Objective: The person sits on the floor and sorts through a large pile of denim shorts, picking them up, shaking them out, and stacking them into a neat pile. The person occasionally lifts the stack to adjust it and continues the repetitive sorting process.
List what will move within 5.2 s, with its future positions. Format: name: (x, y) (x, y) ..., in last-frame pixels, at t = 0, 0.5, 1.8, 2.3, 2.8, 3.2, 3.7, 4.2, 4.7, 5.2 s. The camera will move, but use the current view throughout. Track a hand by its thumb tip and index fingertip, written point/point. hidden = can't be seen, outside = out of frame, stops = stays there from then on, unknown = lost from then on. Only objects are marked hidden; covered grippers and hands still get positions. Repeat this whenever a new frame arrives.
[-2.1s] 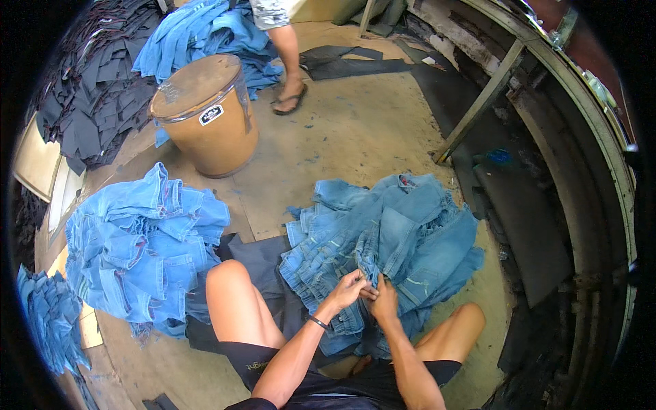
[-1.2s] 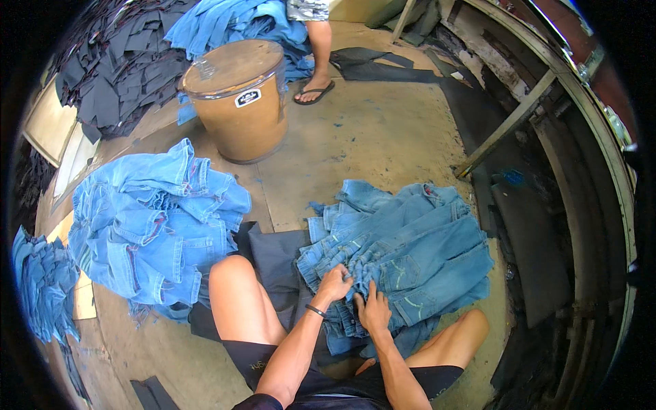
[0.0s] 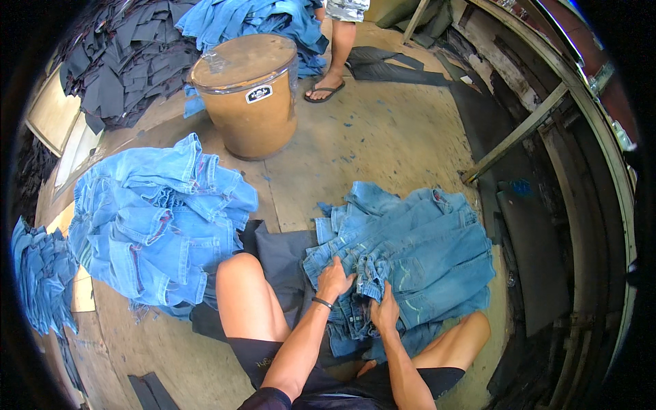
bunch of blue denim shorts: (425, 261) (425, 259) (436, 260) hidden (110, 224) (138, 219) (154, 207) (136, 222) (144, 224) (144, 224)
left hand: (352, 275)/(341, 267) (365, 275)/(358, 271) (376, 303)/(390, 280) (138, 368)/(134, 341) (122, 338)/(114, 331) (99, 161)/(96, 171) (85, 171)/(91, 175) (95, 162)/(78, 161) (94, 176)/(96, 175) (343, 261)/(330, 249)
right hand: (375, 297)/(386, 280) (364, 294)/(394, 285) (491, 266)/(478, 252) unknown

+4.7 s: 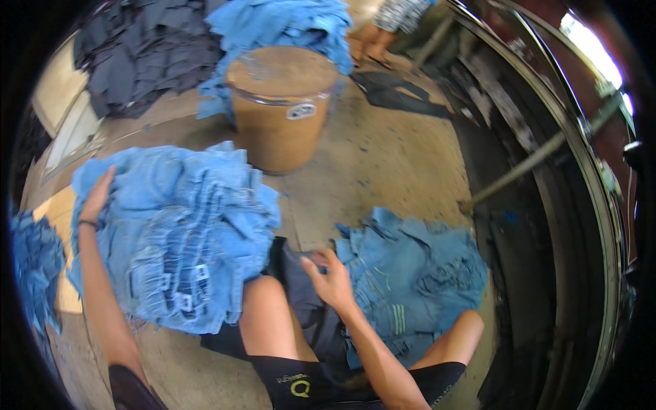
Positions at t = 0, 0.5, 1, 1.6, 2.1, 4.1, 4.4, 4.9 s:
bunch of blue denim shorts: (395, 282) (395, 282) (394, 296) (406, 291) (341, 318) (378, 282) (417, 289) (96, 172)
left hand: (112, 169)/(111, 167) (369, 289)/(356, 277) (353, 303)/(340, 298) (374, 302)/(374, 308) (331, 334)/(325, 328) (409, 284)/(395, 270) (447, 290)/(443, 266) unknown
right hand: (310, 267)/(320, 257) (386, 316)/(398, 307) (368, 316)/(380, 309) (379, 324)/(384, 305) (475, 318)/(477, 310) (424, 314)/(430, 297) (436, 315)/(460, 269) (140, 256)/(140, 110)

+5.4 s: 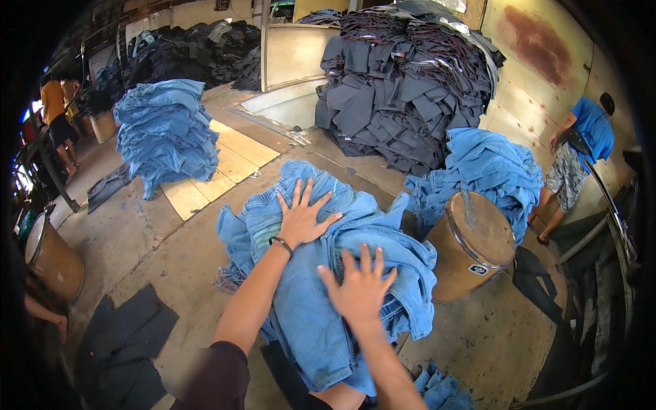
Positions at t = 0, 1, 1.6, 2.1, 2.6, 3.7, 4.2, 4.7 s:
left hand: (341, 218)/(330, 194) (355, 214)/(330, 192) (350, 280)/(342, 253) outside outside outside (452, 403)/(450, 398) (438, 398)/(434, 401)
right hand: (323, 268)/(349, 251) (366, 283)/(377, 258) (395, 315)/(410, 294) outside outside outside outside outside

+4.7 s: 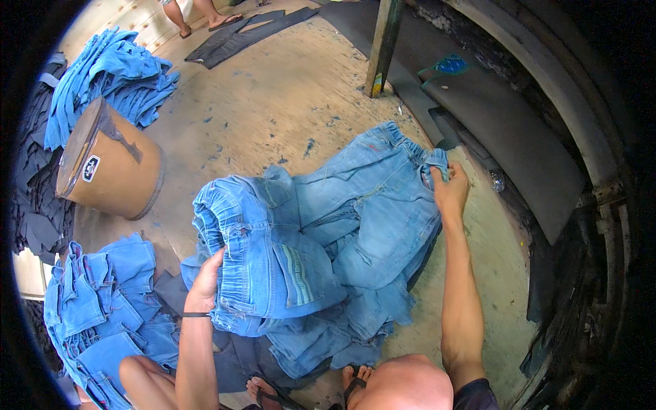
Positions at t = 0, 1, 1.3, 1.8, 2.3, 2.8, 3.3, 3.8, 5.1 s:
bunch of blue denim shorts: (269, 256) (260, 256) (246, 275) (80, 338) hidden hidden (58, 360) (83, 329) (92, 317)
left hand: (223, 246)/(238, 243) (243, 265)/(252, 256) (259, 277)/(269, 257) (49, 343)/(80, 319) unknown
right hand: (430, 171)/(447, 164) (296, 262)/(294, 232) (280, 282)/(261, 255) (137, 305)/(112, 170) unknown

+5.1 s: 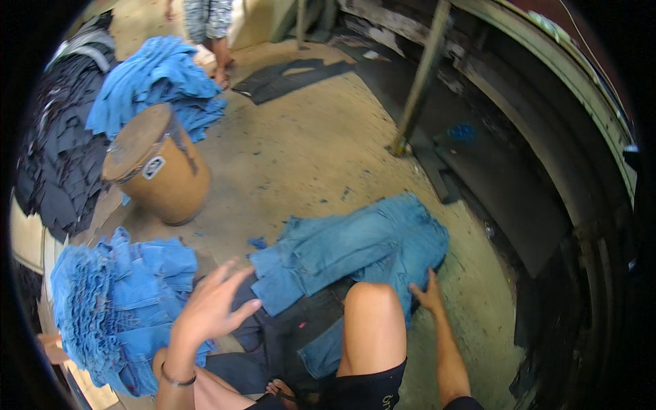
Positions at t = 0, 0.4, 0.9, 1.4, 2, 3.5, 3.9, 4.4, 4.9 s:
bunch of blue denim shorts: (359, 246) (391, 243) (404, 248) (350, 264) (373, 268) (346, 270) (331, 273) (319, 279) (247, 302)
left hand: (255, 307)/(247, 272) (378, 318)/(365, 309) (333, 321)/(319, 322) (340, 255)/(339, 251) (357, 269)/(348, 264) (320, 287)/(319, 282) (309, 298)/(310, 291) (331, 303)/(332, 300) (264, 295)/(263, 280)
right hand: (412, 281)/(426, 269) (434, 240)/(444, 244) (445, 235)/(451, 235) (435, 240)/(441, 243) (405, 261)/(406, 252) (416, 254)/(434, 246) (407, 260)/(413, 254) (335, 335)/(319, 321) (360, 298)/(348, 223)

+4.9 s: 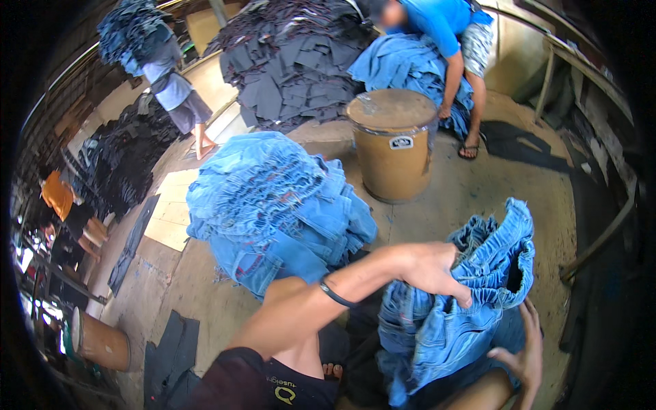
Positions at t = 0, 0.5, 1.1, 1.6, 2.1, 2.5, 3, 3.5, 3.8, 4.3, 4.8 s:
bunch of blue denim shorts: (456, 302) (222, 122) (262, 204) (283, 206) stops
bunch of blue denim shorts: hidden hidden hidden (488, 325) (488, 325) (504, 338) (482, 339) (479, 339) (485, 340) (466, 333) (463, 320)
left hand: (464, 307)/(463, 295) (165, 90)/(203, 78) (249, 148)/(246, 146) (251, 155)/(243, 148) (387, 246)/(396, 194) (479, 356)/(481, 342) (497, 329)/(486, 328) (490, 329)/(480, 321) (481, 335)/(473, 322) (458, 335)/(454, 319) (441, 322)/(444, 314)
right hand: (486, 361)/(524, 302) (269, 192)/(306, 92) (225, 194)/(233, 173) (373, 288)/(395, 268) (451, 389)/(479, 382) (515, 369)/(522, 375) (527, 363)/(528, 371) (523, 355)/(529, 358) (510, 363)/(517, 364) (484, 355)/(493, 348) (493, 359)/(500, 343)

